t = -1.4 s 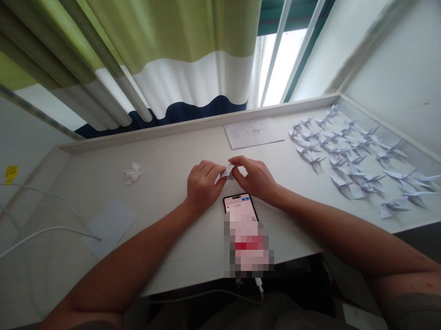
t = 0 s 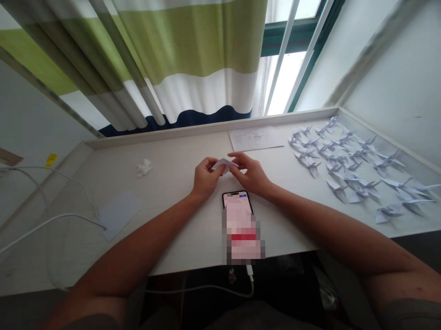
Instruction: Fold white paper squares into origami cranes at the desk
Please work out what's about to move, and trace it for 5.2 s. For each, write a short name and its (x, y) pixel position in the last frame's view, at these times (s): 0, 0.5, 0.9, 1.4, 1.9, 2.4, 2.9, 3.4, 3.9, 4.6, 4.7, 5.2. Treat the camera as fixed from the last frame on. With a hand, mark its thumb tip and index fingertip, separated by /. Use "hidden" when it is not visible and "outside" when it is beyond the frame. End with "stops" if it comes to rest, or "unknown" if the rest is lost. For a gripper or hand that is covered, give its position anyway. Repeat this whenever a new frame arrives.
partly folded white origami paper: (223, 165) (225, 169) (229, 174) (233, 172) stops
left hand: (227, 164)/(220, 164) (230, 173)/(229, 168) (227, 171)/(225, 166) (242, 188)/(236, 185) (235, 181)/(233, 180) (231, 178)/(234, 176) (231, 176)/(234, 174) (230, 176)/(233, 173) (228, 177)/(234, 175) (231, 175)/(230, 176) (231, 174)/(229, 175) (231, 173)/(225, 175)
right hand: (230, 167)/(226, 158) (233, 170)/(229, 169) (236, 173)/(235, 175) (237, 173)/(239, 176) (238, 168)/(233, 163) (240, 169)/(232, 169) (240, 172)/(236, 174) (244, 167)/(241, 169) (249, 166)/(239, 168) (239, 172)/(235, 174) stops

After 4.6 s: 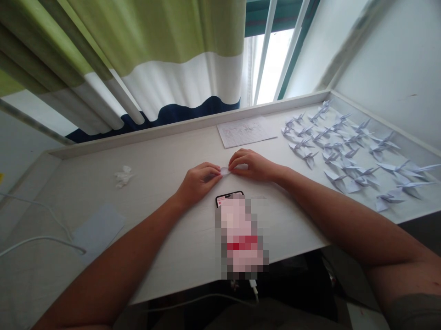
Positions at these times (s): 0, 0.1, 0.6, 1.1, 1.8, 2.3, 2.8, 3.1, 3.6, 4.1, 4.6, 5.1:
left hand: (222, 176)/(221, 178) (222, 175)/(220, 177) (222, 174)/(217, 176) (223, 174)/(217, 176) (220, 171)/(215, 173) (217, 170)/(214, 172) (224, 172)/(222, 173) (226, 171)/(216, 163) (226, 169)/(220, 169) (228, 173)/(223, 173) stops
right hand: (231, 172)/(228, 174) (230, 173)/(227, 174) (231, 170)/(228, 173) (231, 170)/(229, 174) (233, 167)/(231, 168) (234, 167)/(231, 165) (219, 160)/(219, 163) (220, 162)/(220, 164) (220, 162)/(221, 165) (215, 170)/(209, 168) (227, 151)/(216, 163) (228, 152)/(223, 172)

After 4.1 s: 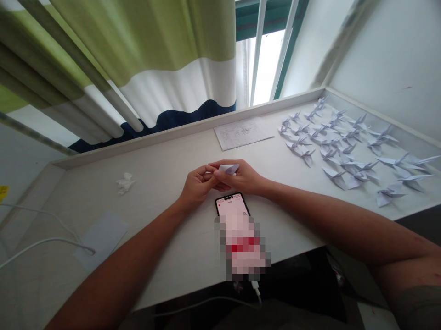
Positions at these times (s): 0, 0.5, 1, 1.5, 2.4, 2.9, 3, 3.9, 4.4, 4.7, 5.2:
partly folded white origami paper: (228, 170) (225, 169) (224, 170) (224, 166) (222, 171) (221, 172) (221, 172) (221, 169) (224, 171) (223, 169) (220, 166)
left hand: (225, 175)/(221, 175) (228, 178)/(224, 176) (227, 177)/(221, 177) (225, 175)/(219, 172) (228, 178)/(225, 183) (228, 177)/(225, 180) (228, 177)/(225, 180) (227, 177)/(224, 181) (230, 181)/(227, 186) (230, 177)/(226, 185) (219, 176)/(220, 163)
right hand: (212, 173)/(207, 171) (222, 154)/(213, 166) (223, 155)/(220, 175) (218, 167)/(218, 168) (239, 137)/(227, 152) (222, 162)/(219, 171) (223, 162)/(218, 170) (220, 169)/(219, 175) (219, 167)/(226, 180) (219, 164)/(228, 175) (220, 162)/(224, 163)

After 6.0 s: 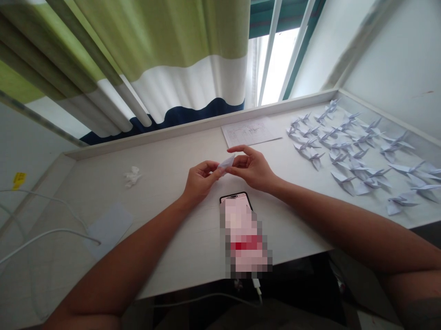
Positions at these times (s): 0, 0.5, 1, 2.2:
right hand: (223, 171)/(226, 154) (223, 169)/(228, 156) (222, 170)/(224, 166) (225, 170)/(228, 171)

